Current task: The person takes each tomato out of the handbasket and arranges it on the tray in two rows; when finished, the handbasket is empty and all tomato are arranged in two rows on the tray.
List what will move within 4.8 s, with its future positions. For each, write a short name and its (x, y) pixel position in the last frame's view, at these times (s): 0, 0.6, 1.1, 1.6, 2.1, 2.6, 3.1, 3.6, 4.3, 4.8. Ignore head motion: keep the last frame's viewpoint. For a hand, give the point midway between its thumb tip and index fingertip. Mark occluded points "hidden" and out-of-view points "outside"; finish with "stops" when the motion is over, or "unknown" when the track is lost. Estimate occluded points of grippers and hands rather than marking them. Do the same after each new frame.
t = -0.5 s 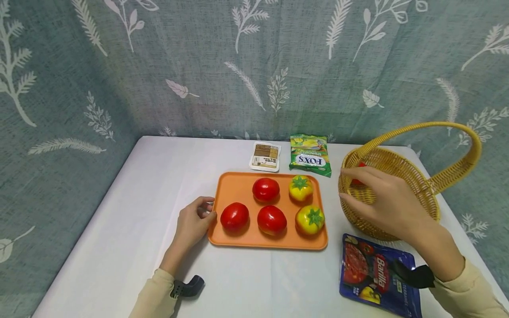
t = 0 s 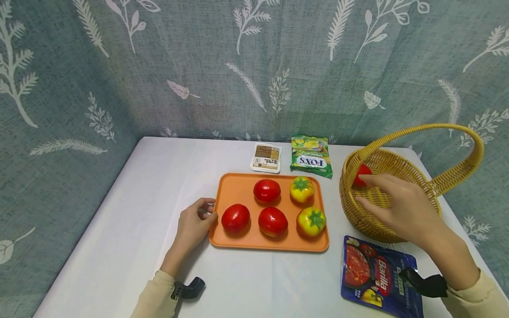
red tomato: (361, 175) (361, 175) (361, 175) (361, 175) (361, 175) (361, 175) (362, 176) (364, 171) (371, 172) (375, 174)
right hand: (352, 191) (364, 184) (366, 177) (365, 172) (359, 168) (355, 169) (350, 171) (352, 172) (359, 171) (365, 173)

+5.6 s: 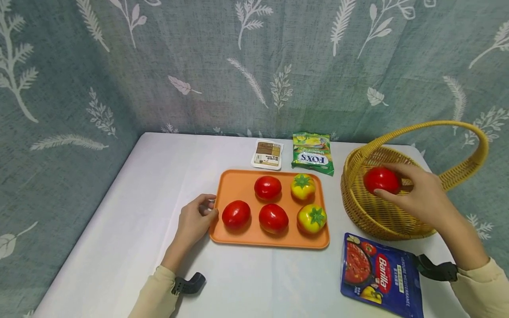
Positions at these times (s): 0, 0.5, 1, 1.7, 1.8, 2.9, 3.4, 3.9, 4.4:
red tomato: (383, 181) (385, 188) (374, 190) (344, 184) (342, 184) (295, 174) (276, 175) (257, 174) (243, 175)
right hand: (372, 180) (375, 188) (366, 191) (338, 187) (335, 186) (286, 173) (265, 174) (247, 173) (233, 174)

